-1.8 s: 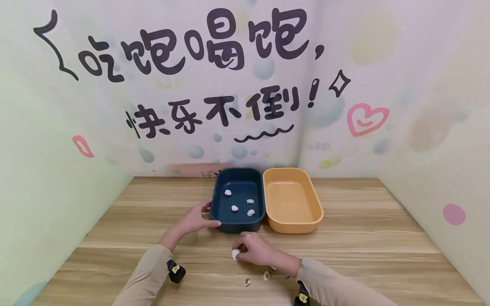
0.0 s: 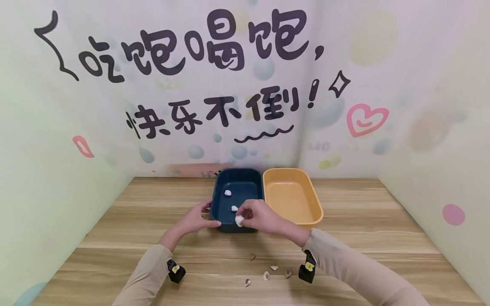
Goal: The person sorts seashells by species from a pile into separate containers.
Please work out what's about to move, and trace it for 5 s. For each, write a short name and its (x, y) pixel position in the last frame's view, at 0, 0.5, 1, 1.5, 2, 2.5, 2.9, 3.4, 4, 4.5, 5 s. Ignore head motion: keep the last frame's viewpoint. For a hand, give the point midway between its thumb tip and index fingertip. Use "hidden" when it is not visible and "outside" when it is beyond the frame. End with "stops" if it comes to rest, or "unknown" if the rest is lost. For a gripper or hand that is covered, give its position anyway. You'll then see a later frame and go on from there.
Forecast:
large white seashell: (240, 220) (243, 207) (244, 200) (224, 203) stops
right hand: (237, 219) (240, 206) (242, 198) (248, 196) (254, 203) (262, 216) (274, 234) (284, 254) (287, 271) (287, 277) (285, 273)

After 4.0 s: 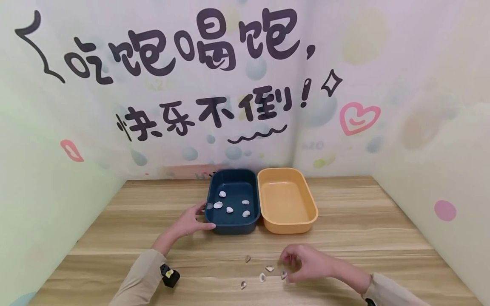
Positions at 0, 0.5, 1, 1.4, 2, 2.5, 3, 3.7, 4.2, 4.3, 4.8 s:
small gray-brown seashell: (284, 275) (284, 275) (283, 274) (285, 271) (286, 265) (285, 241) (288, 217) (272, 198) stops
right hand: (282, 272) (282, 278) (280, 274) (281, 270) (282, 263) (282, 240) (284, 215) (293, 189) (292, 192) (292, 192) (287, 197)

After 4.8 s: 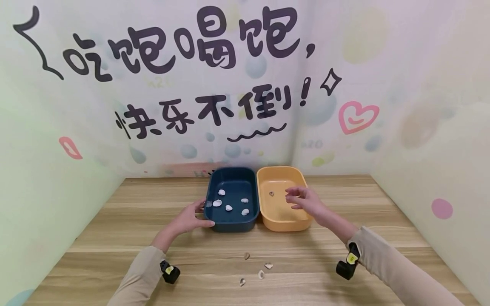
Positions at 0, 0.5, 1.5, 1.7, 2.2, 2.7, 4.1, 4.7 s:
small pointed cream seashell: (269, 266) (269, 266) (269, 266) (269, 266) (269, 266) (268, 266) (273, 237) (281, 213)
right hand: (286, 195) (275, 210) (265, 248) (266, 258) (266, 267) (267, 268) (271, 238) (278, 214)

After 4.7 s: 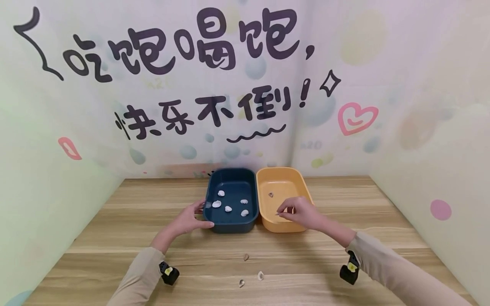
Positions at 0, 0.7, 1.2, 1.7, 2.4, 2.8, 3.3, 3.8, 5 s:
small pointed cream seashell: (280, 214) (287, 196) (280, 193) stops
right hand: (277, 215) (287, 197) (290, 200) (288, 202) (277, 214) (267, 224) (258, 246) (255, 268) (258, 274)

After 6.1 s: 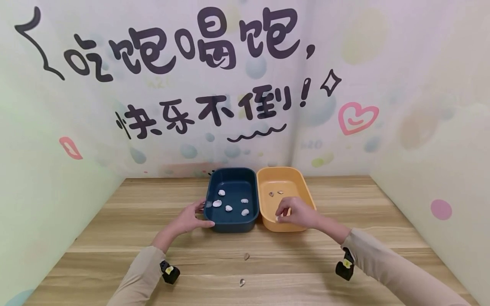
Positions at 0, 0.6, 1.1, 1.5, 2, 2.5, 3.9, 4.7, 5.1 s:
small oval whitish seashell: (277, 218) (285, 204) (280, 203) stops
right hand: (275, 219) (283, 205) (288, 195) (289, 196) (286, 197) (280, 205) (246, 238) (242, 255) (243, 257)

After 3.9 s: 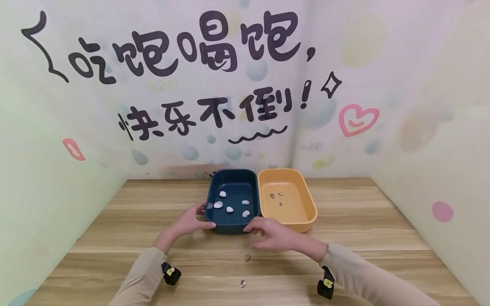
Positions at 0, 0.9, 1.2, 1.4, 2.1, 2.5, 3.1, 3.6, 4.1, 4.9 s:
small brown seashell: (247, 258) (247, 258) (247, 258) (247, 258) (251, 257) (258, 245) (270, 223) (281, 210) (286, 205) hidden
right hand: (247, 238) (243, 256) (244, 259) (244, 259) (249, 256) (256, 245) (269, 225) (280, 211) (285, 206) (292, 201)

